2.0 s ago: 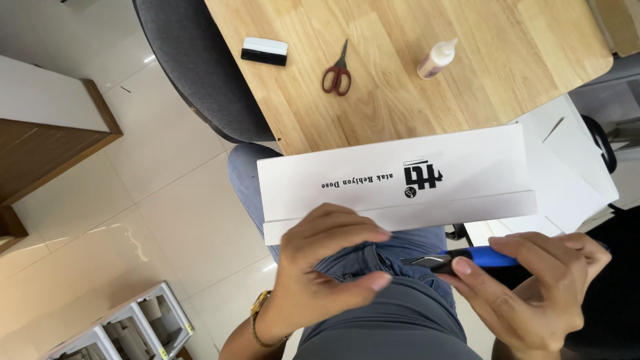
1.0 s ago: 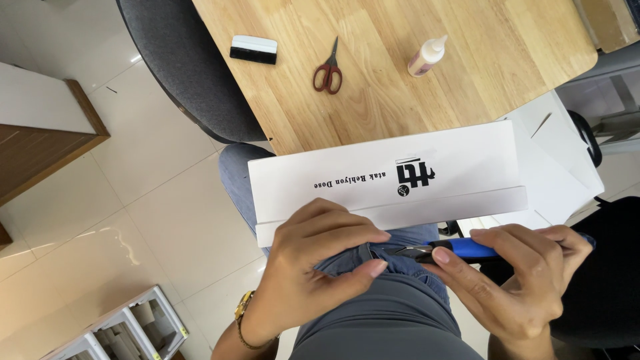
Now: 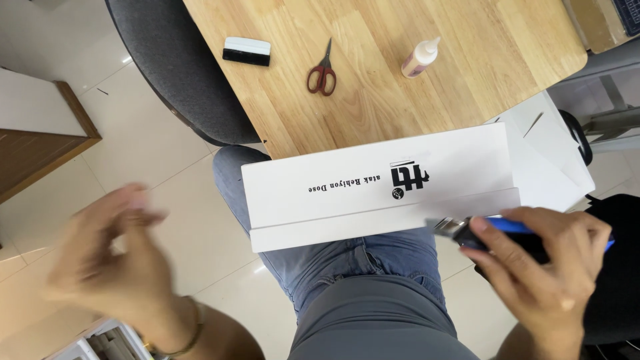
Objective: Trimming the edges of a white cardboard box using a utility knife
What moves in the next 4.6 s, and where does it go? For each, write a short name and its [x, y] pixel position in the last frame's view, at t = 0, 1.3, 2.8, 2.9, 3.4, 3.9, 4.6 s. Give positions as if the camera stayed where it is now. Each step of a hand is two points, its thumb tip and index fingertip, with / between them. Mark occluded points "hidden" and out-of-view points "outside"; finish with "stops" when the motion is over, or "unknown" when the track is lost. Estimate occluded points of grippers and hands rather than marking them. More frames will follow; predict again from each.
white cardboard box with black logo: [380, 186] [351, 177] [343, 174] stops
blue and black utility knife: [515, 233] [505, 182] [485, 184] stops
left hand: [120, 210]/[136, 196] [422, 224]/[381, 128] stops
right hand: [461, 245]/[481, 215] [464, 198]/[457, 178] [455, 201]/[453, 182] stops

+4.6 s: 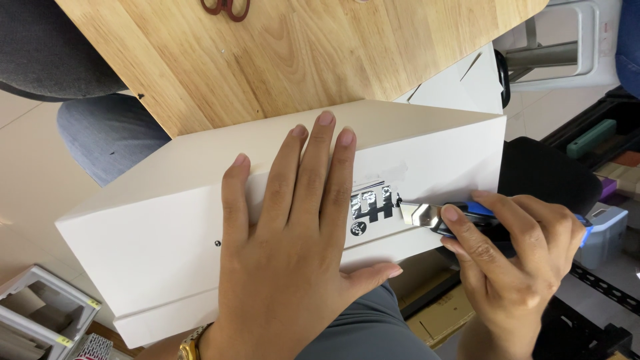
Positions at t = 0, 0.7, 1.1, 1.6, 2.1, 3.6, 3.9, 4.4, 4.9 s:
blue and black utility knife: [492, 220] [499, 213] [497, 209] stops
right hand: [444, 236]/[447, 206] [457, 231]/[448, 206] [458, 229]/[444, 205] [456, 227]/[442, 202] [451, 228]/[442, 200] stops

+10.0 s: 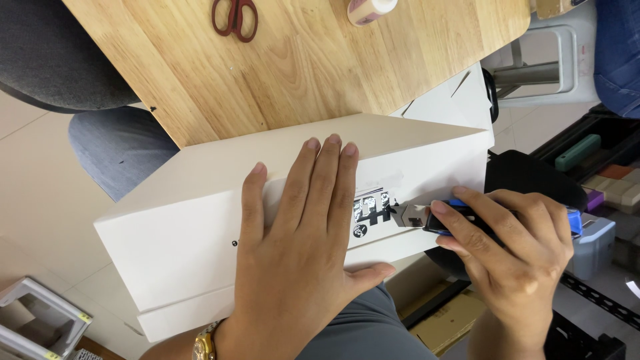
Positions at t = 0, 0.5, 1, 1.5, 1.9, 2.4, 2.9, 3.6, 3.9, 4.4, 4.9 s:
white cardboard box with black logo: [299, 216] [298, 216] [304, 217] [316, 216] stops
blue and black utility knife: [484, 219] [494, 215] [513, 247] [527, 283] [527, 283] [528, 283] [526, 281] [526, 282] [525, 282] [524, 282] [532, 281]
left hand: [391, 262]/[347, 148] [389, 266]/[344, 147] [417, 267]/[395, 201] [438, 296]/[421, 301] [433, 295]/[426, 310] [433, 290]/[432, 307] [428, 295]/[435, 311] [414, 283]/[425, 311] [420, 295]/[426, 314] [423, 296]/[424, 321] [416, 339]/outside
right hand: [441, 233]/[436, 204] [456, 233]/[455, 198] [464, 277]/[481, 254] [462, 297]/[495, 301] [459, 296]/[484, 298] [458, 297]/[482, 299] [457, 293]/[478, 293] [453, 293]/[477, 293] [452, 294]/[475, 294] [453, 294]/[475, 296] [466, 290]/[494, 293]

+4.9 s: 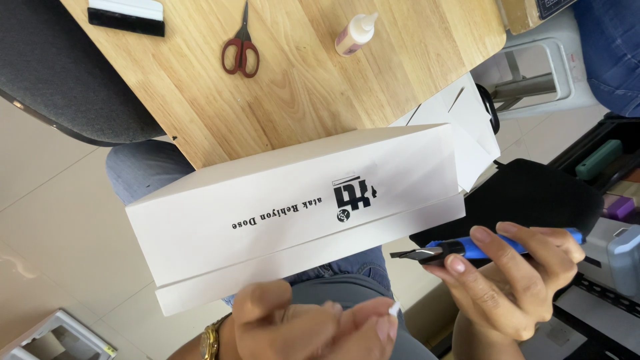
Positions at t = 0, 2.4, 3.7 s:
blue and black utility knife: [484, 247] [470, 206] [618, 243]
right hand: [431, 262]/[452, 260] [441, 230]/[444, 204] [558, 223]/[590, 196]

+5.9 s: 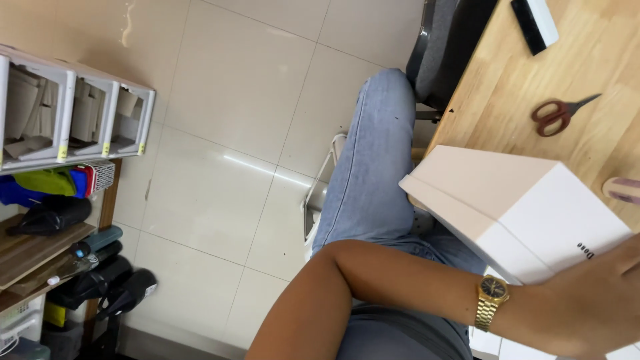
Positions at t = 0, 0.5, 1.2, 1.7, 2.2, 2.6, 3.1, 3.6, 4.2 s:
white cardboard box with black logo: [545, 225] [593, 271] [604, 263] [588, 254] stops
left hand: [615, 306]/[616, 316] [590, 351]/outside [598, 344]/outside [589, 341]/outside stops

